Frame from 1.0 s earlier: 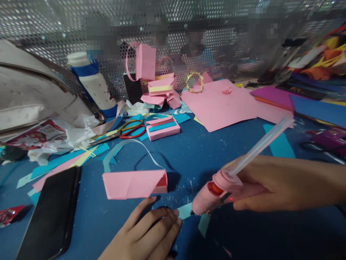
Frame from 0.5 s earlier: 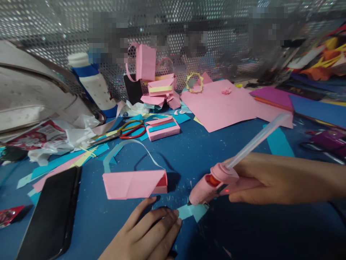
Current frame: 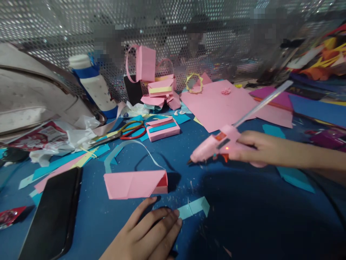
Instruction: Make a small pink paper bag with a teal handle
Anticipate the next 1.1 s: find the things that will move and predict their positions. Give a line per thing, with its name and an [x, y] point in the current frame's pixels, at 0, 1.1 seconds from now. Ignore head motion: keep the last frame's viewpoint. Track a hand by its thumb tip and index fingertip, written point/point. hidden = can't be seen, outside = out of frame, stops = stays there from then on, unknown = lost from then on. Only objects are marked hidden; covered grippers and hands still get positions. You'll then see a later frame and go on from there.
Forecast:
pink hot glue gun: [222, 144] [236, 137]
right hand: [226, 154]/[235, 160] [246, 223]/[221, 210]

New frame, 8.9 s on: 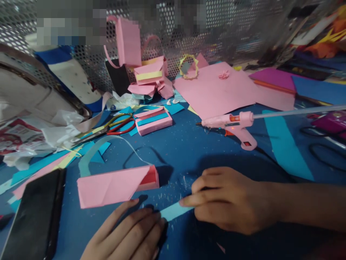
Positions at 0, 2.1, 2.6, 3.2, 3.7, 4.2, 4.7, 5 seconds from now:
short light teal paper strip: [176, 211] [181, 222] [181, 236] [135, 225] [128, 202] [129, 186] [127, 182] [127, 181]
pink paper bag with teal handle: [117, 186] [117, 186] [117, 186] [117, 186] [122, 179] [126, 177] [122, 171] [121, 169]
right hand: [203, 217]/[197, 213] [220, 236]/[230, 226] [202, 229]/[205, 219] [153, 219]/[156, 193] [150, 192]/[145, 175] [151, 182]/[150, 172] [148, 171]/[142, 163] [145, 169]/[140, 161]

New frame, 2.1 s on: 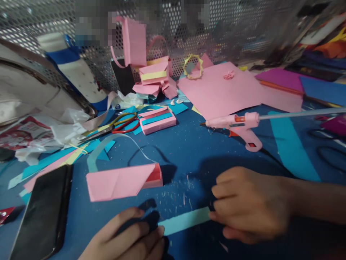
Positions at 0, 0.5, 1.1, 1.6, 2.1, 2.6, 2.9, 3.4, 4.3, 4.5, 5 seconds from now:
short light teal paper strip: [185, 221] [185, 234] [140, 221] [134, 199] [134, 183] [132, 180] [132, 179] stops
pink paper bag with teal handle: [124, 181] [124, 181] [124, 181] [128, 175] [132, 174] [128, 168] stops
right hand: [224, 235]/[234, 226] [206, 228]/[209, 218] [159, 216]/[162, 191] [155, 190]/[150, 173] [156, 181]/[155, 171] [152, 169]/[147, 161] [150, 168]/[145, 160] [150, 168]/[145, 163] [151, 166]/[147, 162] [151, 165]/[148, 160] [151, 166]/[149, 163]

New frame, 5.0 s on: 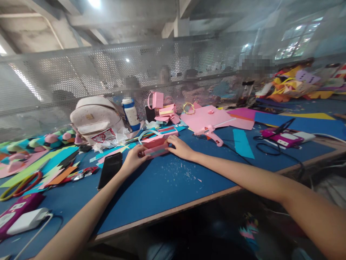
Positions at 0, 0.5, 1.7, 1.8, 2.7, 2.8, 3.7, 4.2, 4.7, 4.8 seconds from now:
pink paper bag with teal handle: [155, 147] [155, 146] [155, 144] [154, 144] [155, 145] [155, 144] [149, 143] stops
left hand: [149, 155]/[149, 153] [150, 153]/[149, 154] [151, 151]/[148, 156] [151, 151]/[148, 157] [150, 150]/[149, 157] [150, 150]/[150, 156] [147, 148]/[146, 155] unknown
right hand: [166, 148]/[165, 146] [166, 148]/[164, 144] [165, 148]/[165, 145] [165, 148]/[166, 145] [167, 143]/[166, 144] [167, 143]/[167, 144] [170, 148]/[168, 148] [113, 182]/[108, 170] [109, 174]/[104, 168] [120, 175]/[107, 171]

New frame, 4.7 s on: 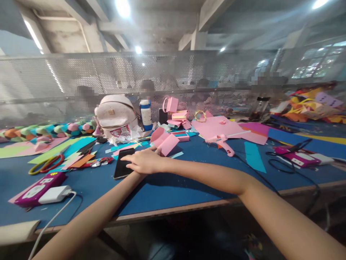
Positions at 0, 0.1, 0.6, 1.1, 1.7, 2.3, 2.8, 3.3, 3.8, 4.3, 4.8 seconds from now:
pink hot glue gun: [221, 142] [221, 142] [221, 142] [219, 141] [209, 132] [181, 140] [184, 143] [183, 143] [184, 143] [185, 141] [187, 139]
right hand: [127, 165]/[122, 159] [139, 167]/[128, 162] unknown

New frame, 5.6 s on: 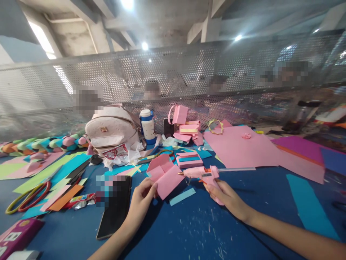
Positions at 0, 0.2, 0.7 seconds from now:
pink hot glue gun: [204, 174] [205, 173] [212, 175]

